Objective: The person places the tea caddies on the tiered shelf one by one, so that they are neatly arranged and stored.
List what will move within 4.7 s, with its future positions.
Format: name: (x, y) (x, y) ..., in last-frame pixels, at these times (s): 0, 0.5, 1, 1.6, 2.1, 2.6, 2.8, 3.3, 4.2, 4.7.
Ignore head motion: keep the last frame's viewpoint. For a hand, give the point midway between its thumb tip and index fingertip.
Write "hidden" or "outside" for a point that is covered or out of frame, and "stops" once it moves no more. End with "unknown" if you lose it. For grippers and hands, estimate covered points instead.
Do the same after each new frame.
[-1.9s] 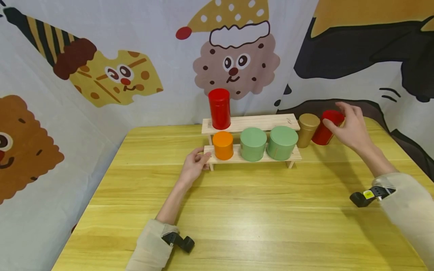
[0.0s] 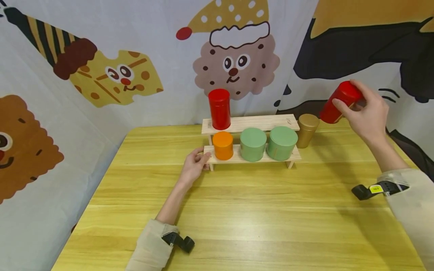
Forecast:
tall red tea caddy: (340, 102) (320, 97) (294, 96) (267, 102) (254, 107) (249, 109) stops
right hand: (348, 89) (326, 83) (296, 84) (268, 89) (253, 95) (245, 98) (245, 98) (248, 96) (289, 101) (305, 105)

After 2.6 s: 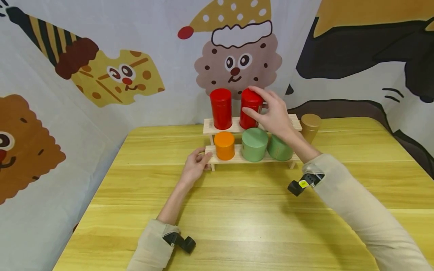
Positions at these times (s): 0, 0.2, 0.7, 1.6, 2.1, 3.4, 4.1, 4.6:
gold tea caddy: (309, 128) (309, 128) (309, 128) (309, 128) (309, 128) (308, 130) (315, 122) (320, 107)
right hand: (247, 98) (247, 98) (250, 96) (292, 100) (308, 105) (309, 121) (319, 109) (326, 90)

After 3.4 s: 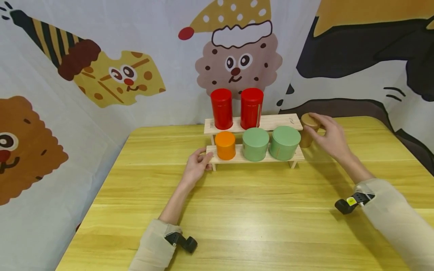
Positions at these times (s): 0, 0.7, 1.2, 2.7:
gold tea caddy: (309, 129) (315, 121) (319, 106) (284, 107)
right hand: (310, 120) (319, 109) (326, 90) (286, 92)

